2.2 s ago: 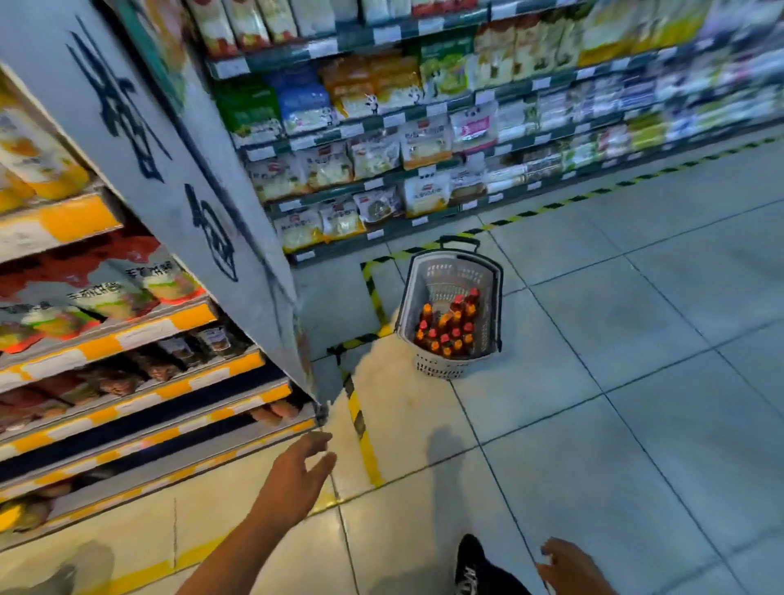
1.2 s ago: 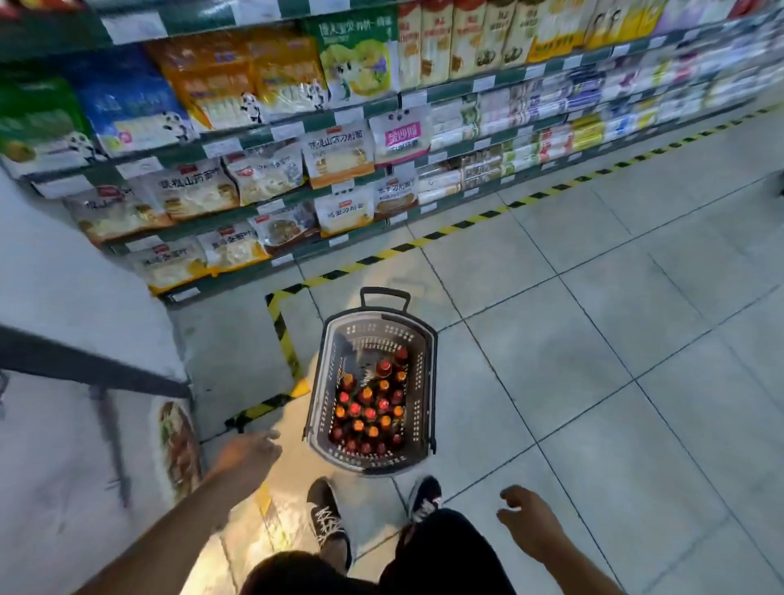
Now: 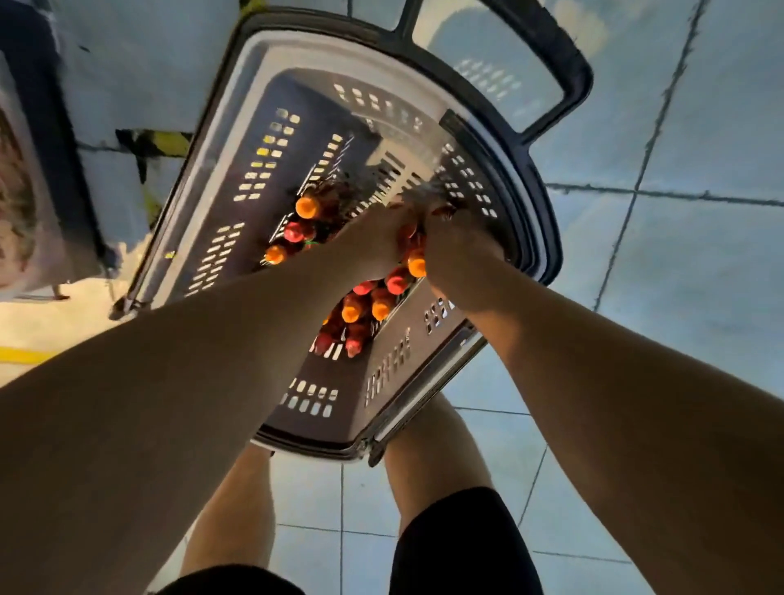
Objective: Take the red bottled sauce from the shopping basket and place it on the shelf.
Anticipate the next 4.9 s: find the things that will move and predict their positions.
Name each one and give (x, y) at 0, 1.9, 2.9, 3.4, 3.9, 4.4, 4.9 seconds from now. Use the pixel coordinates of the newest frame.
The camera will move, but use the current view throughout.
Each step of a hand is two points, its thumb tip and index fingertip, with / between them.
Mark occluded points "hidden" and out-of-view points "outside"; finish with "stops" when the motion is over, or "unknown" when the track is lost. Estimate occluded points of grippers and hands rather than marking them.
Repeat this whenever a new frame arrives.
red-capped sauce bottle: (408, 234) hidden hidden hidden outside outside outside
red-capped sauce bottle: (441, 215) hidden hidden hidden outside outside outside

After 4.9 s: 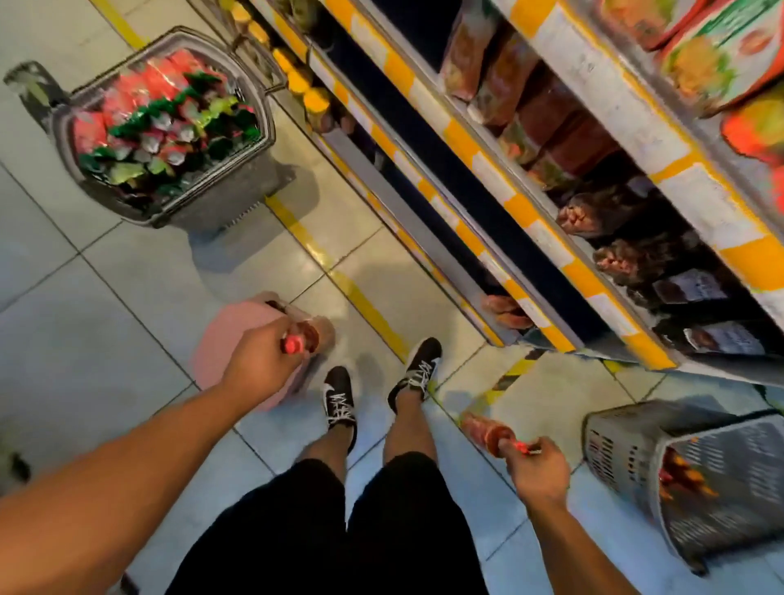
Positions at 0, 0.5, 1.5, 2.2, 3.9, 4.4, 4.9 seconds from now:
red-capped sauce bottle: (306, 337) (415, 292) hidden (464, 264) hidden hidden hidden
red-capped sauce bottle: (492, 437) (453, 310) (480, 281) (474, 280) hidden hidden hidden
left hand: (301, 355)/(296, 348) (413, 310)/(410, 302) (482, 272)/(478, 272) (365, 393)/(371, 389) unknown
right hand: (499, 448)/(518, 465) (474, 337)/(484, 339) (494, 288)/(494, 296) (463, 378)/(484, 375) unknown

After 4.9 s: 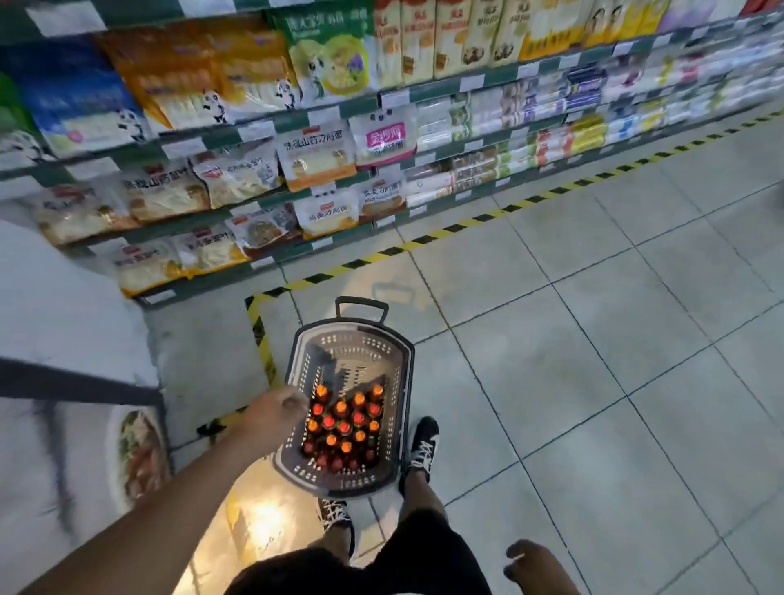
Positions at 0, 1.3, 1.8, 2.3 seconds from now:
orange-capped sauce bottle: (377, 393) hidden hidden (366, 361)

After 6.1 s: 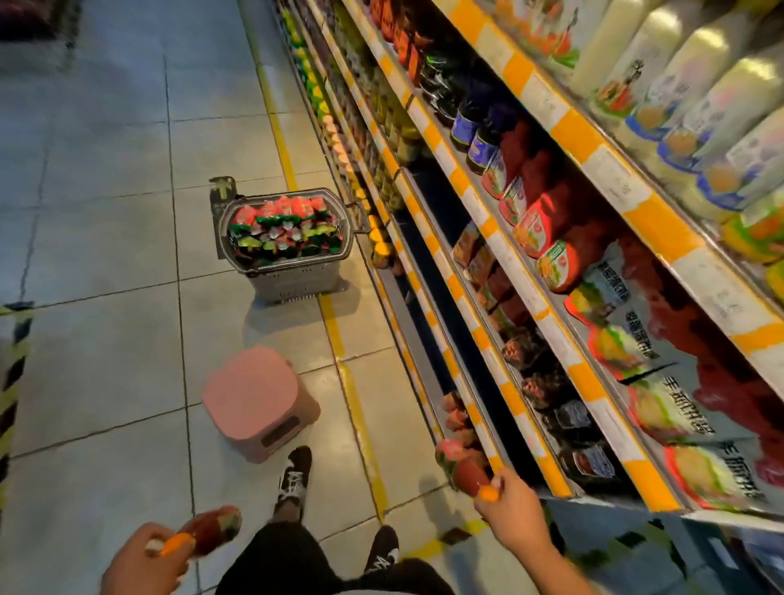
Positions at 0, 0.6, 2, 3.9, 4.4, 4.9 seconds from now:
orange-capped sauce bottle: (205, 532) (324, 330) (443, 360) hidden hidden hidden
orange-capped sauce bottle: (464, 470) (414, 394) (440, 376) hidden hidden hidden
left hand: (200, 548)/(180, 562) (322, 341)/(319, 332) (447, 362)/(446, 359) outside unknown
right hand: (485, 503)/(499, 504) (422, 406)/(422, 417) (451, 384)/(450, 374) unknown

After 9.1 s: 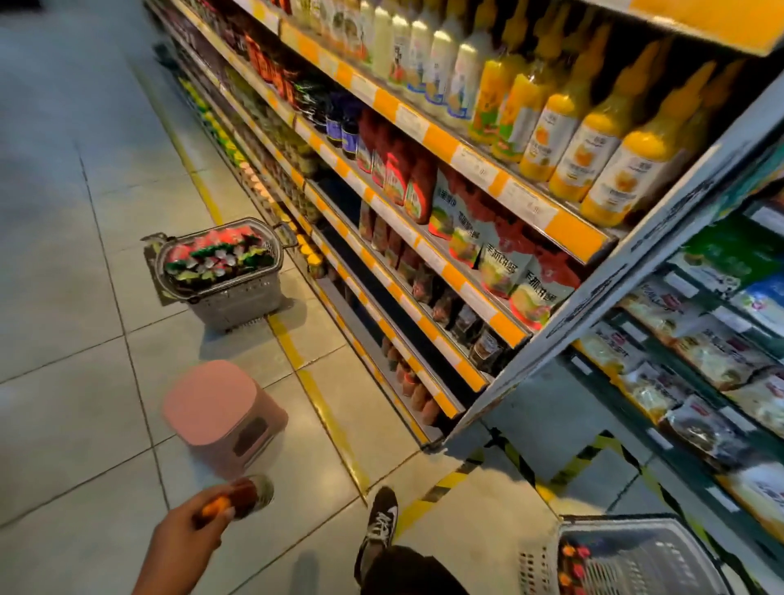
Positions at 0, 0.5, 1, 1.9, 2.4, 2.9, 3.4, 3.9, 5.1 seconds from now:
orange-capped sauce bottle: hidden hidden (165, 345) (340, 327) (365, 333) (375, 332) (364, 330) (364, 330) hidden
orange-capped sauce bottle: hidden hidden (342, 337) (365, 356) (375, 352) (378, 347) (376, 346) (376, 346) hidden

